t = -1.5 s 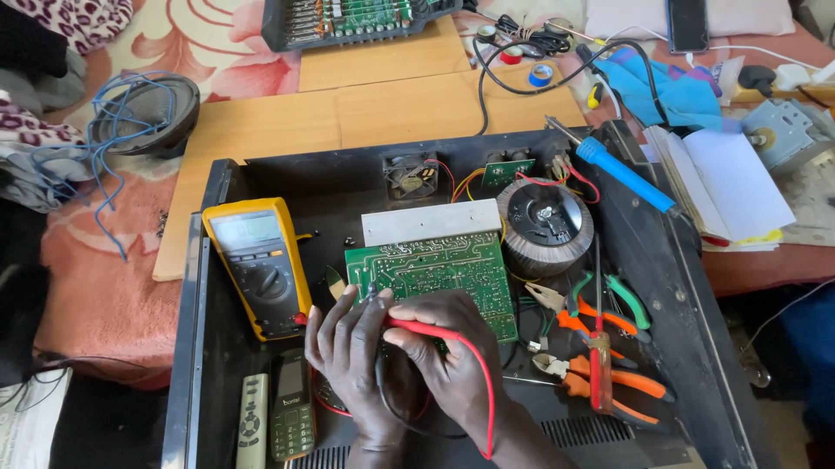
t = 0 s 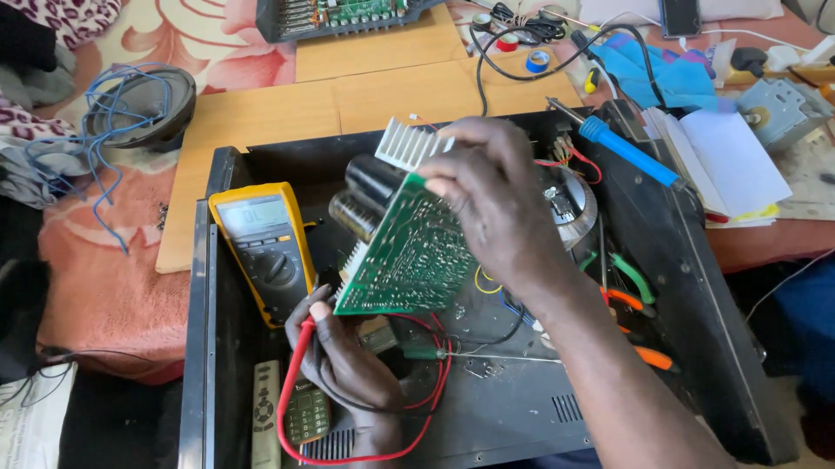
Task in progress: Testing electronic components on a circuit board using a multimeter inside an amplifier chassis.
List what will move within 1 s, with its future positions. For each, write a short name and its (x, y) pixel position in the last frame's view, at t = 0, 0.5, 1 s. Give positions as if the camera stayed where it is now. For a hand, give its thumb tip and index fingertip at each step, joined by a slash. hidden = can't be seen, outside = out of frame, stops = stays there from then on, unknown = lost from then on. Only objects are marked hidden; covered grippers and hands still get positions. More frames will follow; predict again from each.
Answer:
green amplifier circuit board with heatsink: (402, 228) (439, 245) (469, 258)
red multimeter probe with lead: (309, 326) (338, 301) (333, 286)
black multimeter probe with lead: (321, 341) (352, 312) (346, 296)
left hand: (319, 310)/(326, 294) (354, 285)/(363, 259) (345, 269)/(353, 237)

